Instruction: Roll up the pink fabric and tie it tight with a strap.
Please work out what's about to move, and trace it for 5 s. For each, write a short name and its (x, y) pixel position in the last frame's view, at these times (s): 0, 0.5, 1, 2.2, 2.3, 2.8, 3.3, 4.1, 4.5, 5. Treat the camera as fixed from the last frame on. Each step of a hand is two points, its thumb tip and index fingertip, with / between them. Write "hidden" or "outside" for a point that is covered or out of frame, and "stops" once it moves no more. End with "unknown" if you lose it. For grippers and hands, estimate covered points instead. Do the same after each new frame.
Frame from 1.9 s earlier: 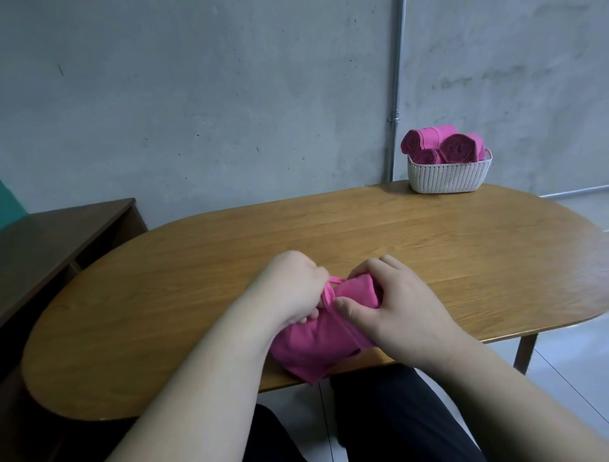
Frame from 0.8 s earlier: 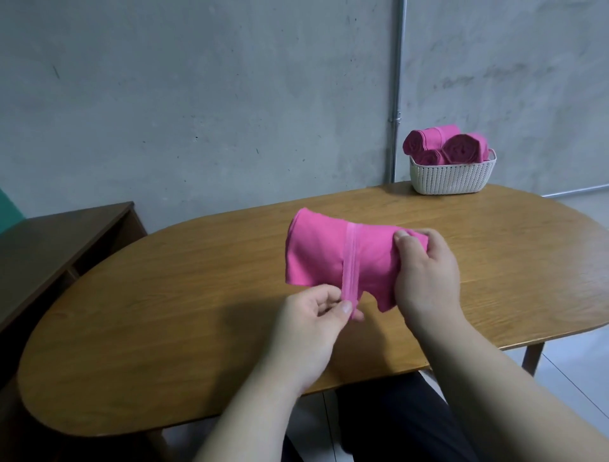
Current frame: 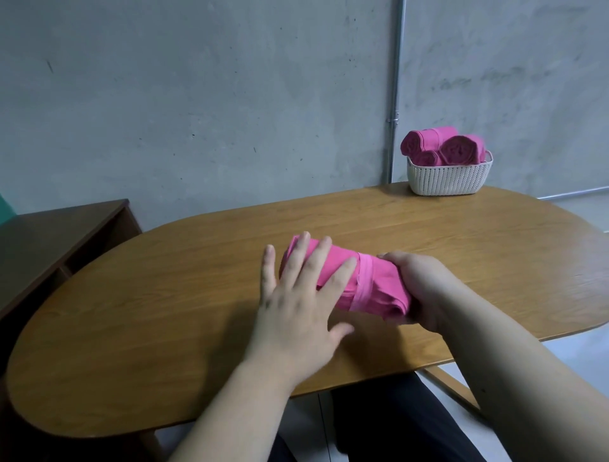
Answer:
rolled pink fabric: (348, 280) (351, 287) (355, 286) (369, 276) (372, 274) (364, 276) (367, 278) (385, 250) (418, 186) (460, 100)
thin pink strap: (363, 283) (355, 289) (364, 290) (368, 277) (367, 278) (360, 275) (353, 276) (371, 261) (406, 201) hidden
left hand: (351, 321)/(345, 257) (343, 286)/(342, 253) (346, 296)/(338, 261) (356, 275)/(354, 286) (349, 272)/(349, 284) (357, 278)/(353, 290) (342, 277)/(341, 286) (383, 280)/(359, 226) (413, 215)/(392, 188) (431, 119)/(433, 112)
right hand: (378, 259)/(368, 274) (359, 281)/(359, 251) (376, 284)/(371, 274) (385, 284)/(384, 263) (389, 280)/(387, 261) (389, 253)/(378, 264) (387, 273)/(389, 257) (386, 246)/(395, 240) (410, 192)/(430, 192) (469, 93)/(482, 88)

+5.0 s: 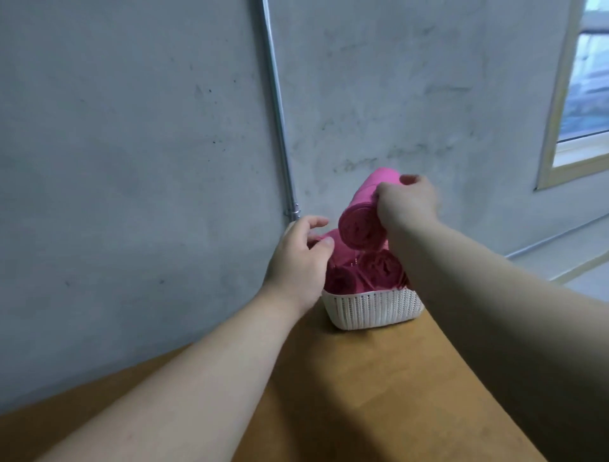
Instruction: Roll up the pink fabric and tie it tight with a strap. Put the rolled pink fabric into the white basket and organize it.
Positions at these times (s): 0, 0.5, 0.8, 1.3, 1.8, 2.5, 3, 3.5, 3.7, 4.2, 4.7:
rolled pink fabric: (369, 210) (363, 236) (310, 266) hidden hidden hidden hidden hidden hidden hidden hidden
rolled pink fabric: (333, 246) (333, 246) (275, 288) hidden hidden hidden hidden hidden hidden hidden hidden
rolled pink fabric: (383, 269) (383, 269) (357, 304) hidden hidden hidden hidden hidden hidden outside outside
rolled pink fabric: (344, 281) (344, 281) (308, 333) hidden hidden hidden hidden hidden hidden hidden hidden
white woven basket: (373, 305) (373, 305) (327, 351) hidden hidden hidden hidden hidden hidden hidden hidden
left hand: (330, 240)/(332, 226) (328, 233)/(326, 238) (277, 277)/(271, 285) unknown
right hand: (380, 191)/(395, 180) (357, 215)/(380, 225) (308, 241)/(321, 266) unknown

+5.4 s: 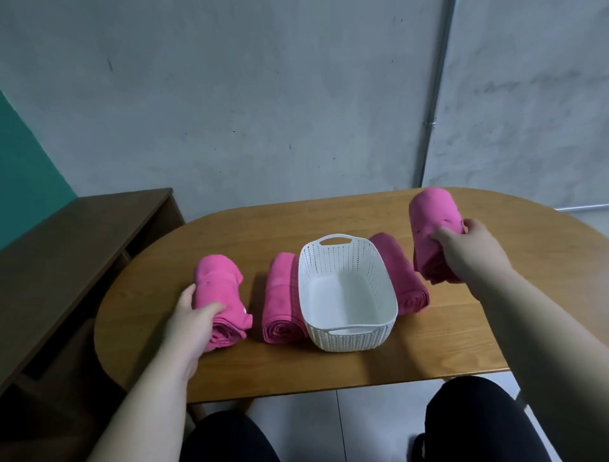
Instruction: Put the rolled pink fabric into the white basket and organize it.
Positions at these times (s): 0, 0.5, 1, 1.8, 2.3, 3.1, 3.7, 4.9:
rolled pink fabric: (400, 274) (400, 274) (400, 274) (400, 274) (400, 274) (400, 274) (401, 258) (377, 241)
rolled pink fabric: (283, 298) (283, 298) (283, 298) (283, 298) (283, 298) (283, 298) (284, 287) (333, 260)
rolled pink fabric: (437, 235) (378, 254) (376, 254) (358, 274) (368, 287) (366, 286) (364, 282) hidden
rolled pink fabric: (221, 300) (260, 265) (292, 266) (328, 284) (335, 299) (334, 292) (328, 288) hidden
left hand: (225, 301)/(201, 280) (251, 270)/(249, 255) (309, 276)/(279, 245) (334, 300)/(323, 277) (341, 326)/(331, 257) (340, 324)/(333, 253) (288, 293)/(274, 285) (332, 242)/(314, 239)
right hand: (433, 230)/(454, 226) (385, 244)/(385, 246) (383, 246)/(382, 253) (355, 295)/(360, 266) (381, 318)/(337, 256) (382, 314)/(338, 254) (392, 271)/(406, 256) (368, 245)/(382, 248)

